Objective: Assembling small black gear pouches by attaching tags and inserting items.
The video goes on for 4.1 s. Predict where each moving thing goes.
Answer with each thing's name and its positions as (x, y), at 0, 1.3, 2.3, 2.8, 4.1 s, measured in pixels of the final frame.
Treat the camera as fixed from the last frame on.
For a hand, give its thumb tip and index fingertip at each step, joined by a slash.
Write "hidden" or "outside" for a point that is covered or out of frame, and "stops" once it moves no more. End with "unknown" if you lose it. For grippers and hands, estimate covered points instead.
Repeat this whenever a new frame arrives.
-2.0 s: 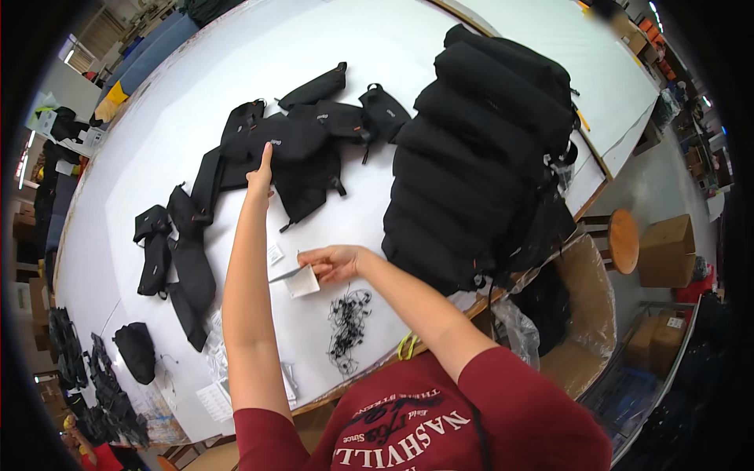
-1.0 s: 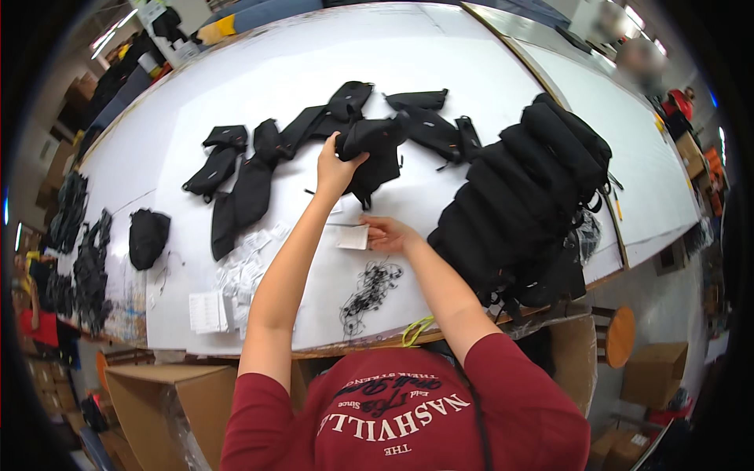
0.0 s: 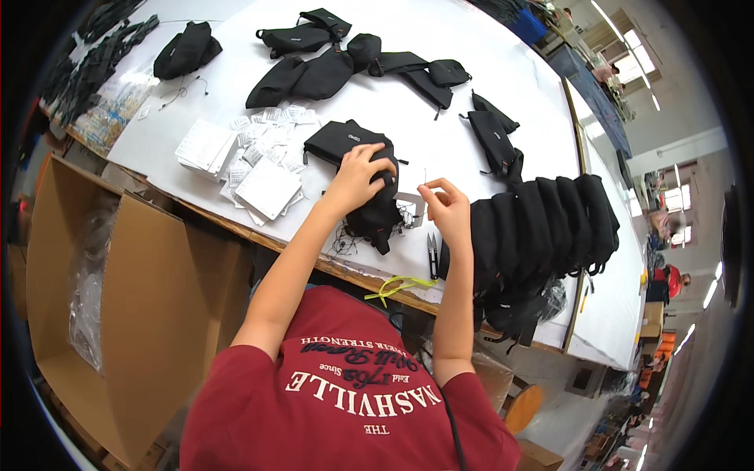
black zip pouch: (337, 142) (360, 181) (360, 181) (360, 181) (373, 195)
black zip pouch: (375, 218) (383, 201) stops
black zip pouch: (375, 165) (374, 146) stops
black and white hang tag: (410, 208) (389, 251) (381, 244) (381, 245) hidden
left hand: (382, 185)/(393, 173) (352, 227)/(351, 227) (375, 260)/(374, 257) (375, 267)/(370, 262) (348, 235)/(349, 210)
right hand: (419, 191)/(420, 197) (411, 257)/(410, 253) (397, 256)/(404, 236) (389, 257)/(401, 236) (405, 208)/(401, 193)

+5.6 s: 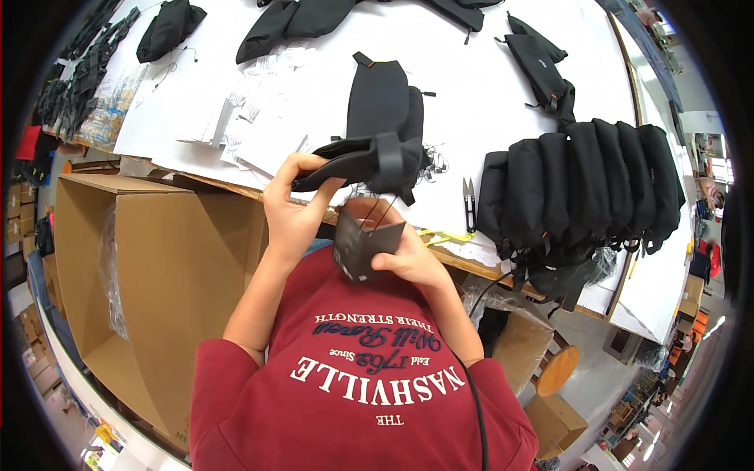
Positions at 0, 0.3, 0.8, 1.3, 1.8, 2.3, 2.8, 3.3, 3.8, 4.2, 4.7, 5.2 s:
black zip pouch: (359, 164) (351, 148) (360, 273) (362, 279) (361, 279) (361, 270) (380, 231) (363, 236) (391, 193) (391, 182) (359, 135) (392, 196)
black and white hang tag: (365, 245) (383, 211) (510, 173) (441, 218) (407, 219) (463, 197) (405, 217) hidden hidden hidden hidden hidden
small white sachet: hidden hidden hidden hidden hidden hidden hidden hidden (389, 128) (382, 173) hidden hidden
left hand: (338, 179)/(329, 169) (332, 166)/(322, 163) (350, 277)/(345, 264) (357, 294)/(350, 280) (359, 296)/(349, 283) (353, 274)/(346, 257) (369, 243)/(383, 237) (291, 96)/(283, 78) (374, 129)/(385, 114) (357, 124)/(358, 114) (358, 134)/(365, 120) (402, 192)/(405, 169)
right hand: (360, 262)/(347, 207) (359, 229)/(363, 212) (514, 180)/(499, 178) (455, 207)/(428, 204) (413, 216)/(405, 242) (464, 203)/(460, 222) (395, 248)/(410, 243) (393, 265)/(408, 257) (421, 230)/(431, 223) (420, 223)/(429, 214) (396, 204)/(405, 197) (448, 155)/(459, 144)

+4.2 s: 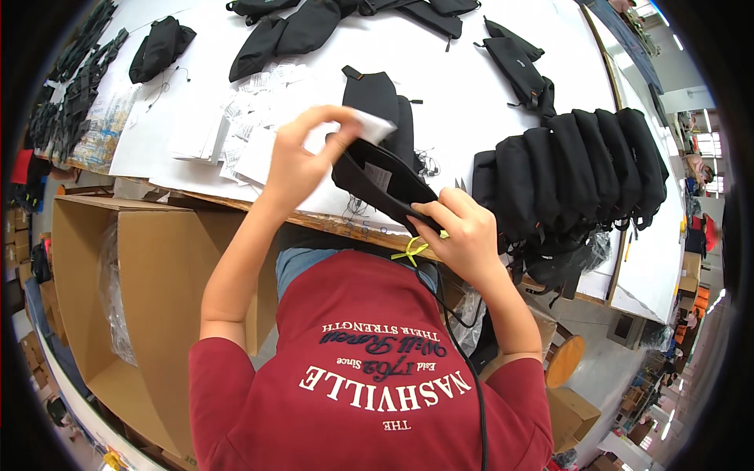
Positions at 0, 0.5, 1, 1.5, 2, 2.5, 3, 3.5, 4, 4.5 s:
black zip pouch: (386, 186) (352, 143) (389, 198) (348, 164) (372, 171) (372, 229) (379, 223) (689, 152) (654, 157) (641, 151)
left hand: (351, 132)/(351, 122) (352, 141)/(357, 129) (399, 192)/(399, 171) (342, 143)/(361, 141) (344, 157)/(354, 147) (338, 217)/(344, 177) (334, 216)/(336, 201) (266, 166)/(242, 140) (267, 171)/(226, 150) (246, 165)/(231, 162)
right hand: (417, 222)/(425, 213) (394, 204)/(401, 197) (438, 154)/(448, 142) (390, 240)/(390, 230) (376, 258)/(365, 198) (418, 235)/(412, 195) (433, 237)/(419, 220) (700, 198)/(709, 186) (660, 162)/(675, 156) (444, 156)/(445, 151)

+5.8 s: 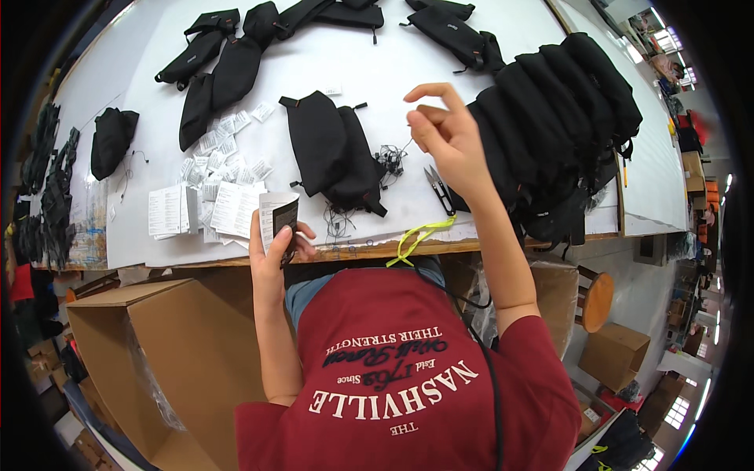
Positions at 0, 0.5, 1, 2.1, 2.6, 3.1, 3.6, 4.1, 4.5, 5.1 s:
black zip pouch: (358, 165) (358, 165) (358, 165) (358, 165) (358, 161) (348, 170) (347, 176) (351, 180) (347, 179) (344, 184)
black and white hang tag: (280, 224) (328, 234) (337, 243) (356, 258) (416, 208) (386, 201) (379, 220) (370, 241) (362, 252) (365, 260)
thin black tag string: (406, 145) (351, 218) (348, 208) (357, 236) (423, 198) (365, 218) (361, 227) (363, 235) (352, 230) (347, 242)
left hand: (290, 228)/(282, 205) (335, 230)/(330, 226) (341, 232)/(330, 223) (348, 234)/(351, 240) (366, 214)/(376, 198) (351, 225)/(346, 222) (349, 233)/(347, 226) (343, 233)/(341, 233) stops
right hand: (407, 117)/(408, 103) (359, 211)/(355, 184) (355, 211)/(350, 183) (363, 243)/(368, 241) (425, 201)/(424, 201) (376, 222)/(379, 217) (368, 238)/(369, 232) (392, 233)/(388, 226) (366, 233)/(367, 225) (359, 252)/(364, 242)

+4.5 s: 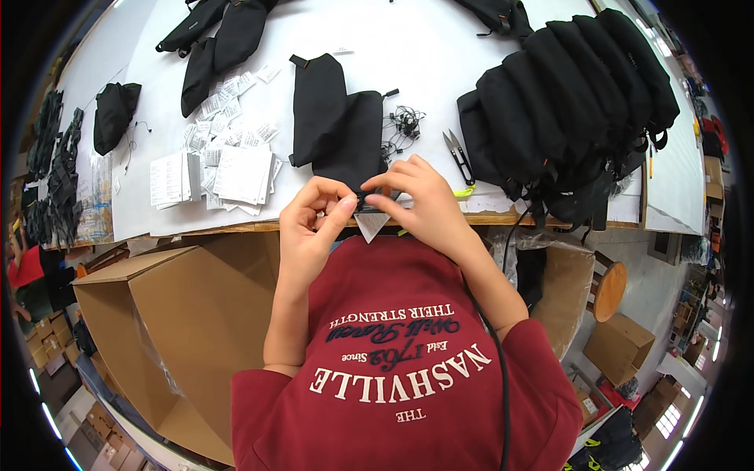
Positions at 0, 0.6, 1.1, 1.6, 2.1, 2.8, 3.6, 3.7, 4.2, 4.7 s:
black zip pouch: (356, 141) (349, 147) (357, 149) (359, 151) (360, 152) (350, 154) (396, 250) (399, 250) (385, 239) (384, 240)
black and white hang tag: (371, 221) (374, 230) (384, 226) (386, 218) (385, 229) (406, 219) hidden hidden hidden hidden
thin black tag string: (360, 197) (355, 209) (369, 207) (374, 200) (376, 209) (402, 252) hidden hidden hidden hidden
left hand: (349, 200)/(347, 199) (344, 200)/(342, 199) (360, 210)/(357, 211) (368, 207)/(363, 208) (372, 206)/(359, 196) (399, 253)/(396, 247) (359, 247)/(359, 242) (363, 251)/(363, 247) (360, 266)/(393, 244) (364, 271)/(389, 257)
right hand: (376, 201)/(377, 192) (368, 220)/(374, 210) (378, 202)/(378, 205) (386, 198)/(381, 200) (385, 205)/(387, 209) (377, 157)/(372, 169) (390, 227)/(408, 228) (384, 225)/(405, 225) (384, 216)/(397, 212) (379, 219)/(393, 213)

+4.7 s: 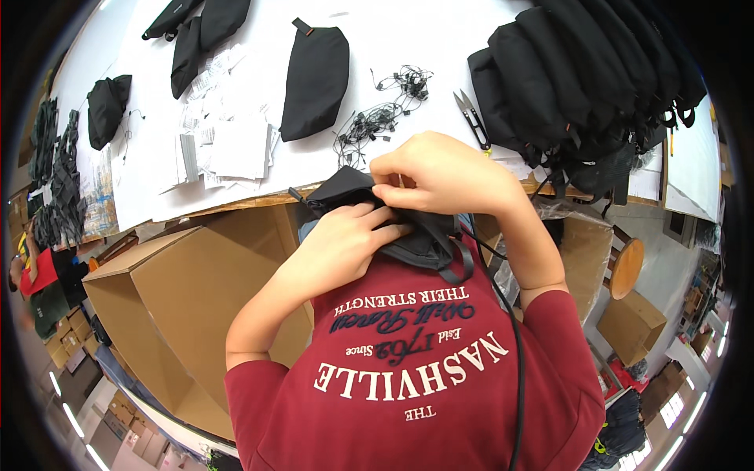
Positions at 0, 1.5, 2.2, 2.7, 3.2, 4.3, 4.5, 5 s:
black zip pouch: (383, 215) (353, 223) (347, 227) (357, 216) (356, 262) (360, 274) (337, 212) (378, 201)
black and white hang tag: hidden hidden hidden hidden (473, 173) (413, 93) (463, 72) hidden
left hand: (371, 244)/(398, 229) (342, 244)/(350, 234) (338, 240)/(343, 239) (319, 236)/(304, 227) (338, 301)/(341, 280) (357, 307)/(345, 291) (320, 239)/(308, 220) (357, 210)/(368, 205)
right hand: (383, 188)/(400, 181) (392, 223)/(390, 212) (376, 232)/(376, 225) (420, 213)/(384, 172) (460, 196)/(448, 163) (420, 69)/(419, 104) (467, 57)/(464, 90) (383, 195)/(415, 183)

